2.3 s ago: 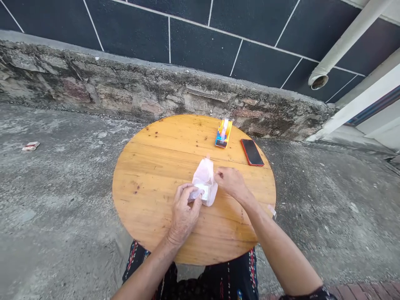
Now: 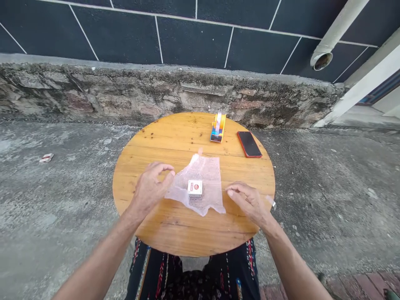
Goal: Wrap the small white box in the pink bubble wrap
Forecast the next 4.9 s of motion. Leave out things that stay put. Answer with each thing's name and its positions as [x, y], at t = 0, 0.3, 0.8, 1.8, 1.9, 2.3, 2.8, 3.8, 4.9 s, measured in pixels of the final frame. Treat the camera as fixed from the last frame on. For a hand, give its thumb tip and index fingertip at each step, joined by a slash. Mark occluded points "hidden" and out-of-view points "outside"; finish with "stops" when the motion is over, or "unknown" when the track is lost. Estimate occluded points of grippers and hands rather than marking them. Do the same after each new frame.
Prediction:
small white box: [195, 188] [195, 188] [195, 188] [195, 188] [195, 188] [208, 178] [199, 183] [232, 178] [241, 184]
pink bubble wrap sheet: [199, 185] [197, 186] [194, 193] [200, 189] stops
left hand: [173, 173]/[174, 172] [180, 198]/[184, 197] [173, 178]/[169, 167] [189, 199]/[192, 185] [191, 204]/[193, 189] [189, 206]/[190, 191] [188, 205]/[190, 193] [186, 204]/[189, 194] [193, 201]/[194, 181]
right hand: [229, 192]/[225, 193] [216, 194]/[211, 189] [221, 179]/[220, 169] [211, 189]/[208, 169] [208, 192]/[202, 170] [216, 183]/[218, 170] [208, 191]/[208, 175] [235, 186]/[238, 172] [210, 204]/[206, 189]

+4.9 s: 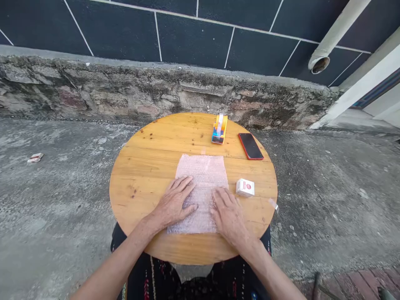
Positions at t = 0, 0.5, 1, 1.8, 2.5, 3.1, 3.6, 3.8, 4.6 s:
small white box: [245, 187] [245, 187] [245, 187] [245, 187] [233, 186] [202, 188] stops
left hand: [195, 206]/[196, 185] [200, 209]/[206, 189] [196, 283]/[205, 252] [204, 206]/[204, 189] [201, 228]/[202, 211] [200, 227]/[202, 210] [199, 227]/[202, 211] [199, 227]/[202, 211] [193, 239]/[198, 222]
right hand: [213, 209]/[209, 193] [219, 201]/[207, 196] [199, 179]/[190, 178] [233, 212]/[226, 206] [233, 194]/[233, 178] [206, 196]/[201, 180] [206, 198]/[200, 182] [206, 199]/[201, 181] [220, 229]/[216, 229]

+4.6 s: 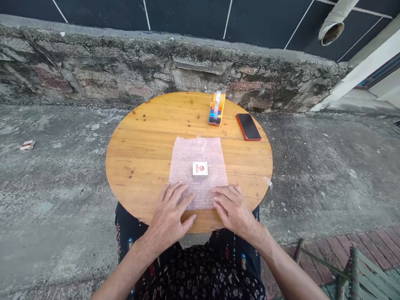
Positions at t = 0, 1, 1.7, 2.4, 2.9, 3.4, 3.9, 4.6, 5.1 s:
pink bubble wrap sheet: [198, 172] [198, 172] [198, 160] [200, 161] [197, 162] [197, 163] [196, 168] [198, 164] [197, 164]
left hand: [191, 212]/[195, 197] [195, 207]/[198, 202] [188, 172]/[189, 174] [193, 171]/[193, 172] [189, 183]/[189, 187] [187, 184]/[189, 188] [185, 193]/[188, 197] [190, 174]/[193, 174] [192, 170]/[192, 171]
right hand: [216, 203]/[212, 203] [220, 207]/[214, 205] [218, 173]/[217, 158] [225, 155]/[223, 149] [203, 169]/[193, 157] [202, 167]/[193, 155] [203, 172]/[192, 159] [213, 182]/[209, 165] [211, 168]/[212, 170]

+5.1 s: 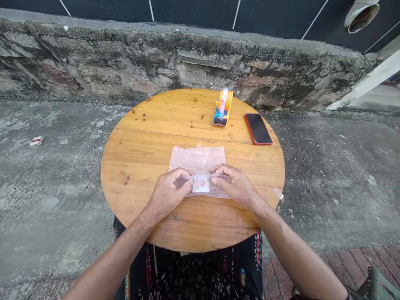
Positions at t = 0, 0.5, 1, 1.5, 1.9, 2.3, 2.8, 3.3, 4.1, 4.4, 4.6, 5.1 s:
small white box: [201, 183] [202, 184] [200, 186] [199, 186] [197, 185] [198, 185] [201, 186] [200, 185] [196, 187] [196, 189] [194, 188] [201, 189]
left hand: [192, 181]/[192, 183] [191, 181]/[190, 183] [193, 181]/[191, 181] [193, 181]/[197, 169] [167, 179]/[168, 169] [176, 214]/[185, 202] [196, 202]/[205, 191] [199, 218]/[208, 210] [199, 213]/[206, 202] [200, 213]/[206, 200] [194, 215]/[200, 202] [198, 188]/[205, 179]
right hand: [214, 180]/[214, 182] [214, 173]/[218, 172] [218, 192]/[221, 172] [206, 199]/[200, 189] [204, 195]/[195, 188] [203, 195]/[195, 188] [227, 170]/[220, 170] [212, 166]/[203, 166] [205, 181]/[199, 188] [203, 184]/[191, 187] [213, 173]/[200, 166] [219, 188]/[212, 175]

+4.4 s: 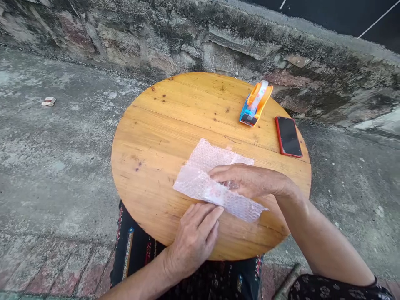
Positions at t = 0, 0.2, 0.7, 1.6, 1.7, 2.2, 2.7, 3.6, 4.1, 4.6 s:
small white box: [215, 194] [213, 193] [220, 195] [216, 189] [217, 189] [212, 188] [212, 188] [211, 188] [210, 187] hidden
pink bubble wrap sheet: [216, 181] [216, 180] [227, 181] [222, 174] [223, 175] [217, 176] [218, 175] [221, 176] [224, 175] [229, 177]
left hand: [214, 221]/[225, 209] [209, 223]/[220, 213] [218, 194]/[227, 186] [217, 181]/[222, 182] [214, 180]/[220, 178] [176, 199]/[168, 184] [197, 187]/[187, 183] [205, 186]/[203, 185] [207, 188]/[206, 188] [212, 187]/[209, 184]
right hand: [225, 192]/[211, 192] [242, 183]/[228, 172] [242, 200]/[236, 183] [217, 211]/[209, 197] [216, 211]/[209, 196] [214, 209]/[208, 195] [216, 207]/[209, 195] [216, 208]/[209, 195] [217, 208]/[209, 192] [214, 205]/[208, 193]

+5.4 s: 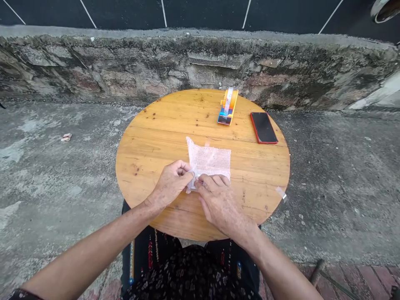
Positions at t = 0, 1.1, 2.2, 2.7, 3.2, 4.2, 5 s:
small white box: hidden hidden [206, 189] [206, 188] [206, 187] [198, 185] [200, 188]
pink bubble wrap sheet: [209, 167] [210, 167] [212, 173] [210, 173] [207, 171] [200, 168] [201, 171]
left hand: [195, 174]/[191, 173] [192, 180]/[202, 177] [200, 195]/[208, 191] [200, 195]/[210, 189] [200, 196]/[211, 189] [198, 194]/[203, 192] [192, 198]/[200, 191]
right hand: [202, 195]/[195, 184] [210, 192]/[197, 185] [228, 189]/[227, 192] [222, 188]/[222, 193] [212, 186]/[215, 193] [204, 192]/[200, 196] [204, 197]/[202, 192]

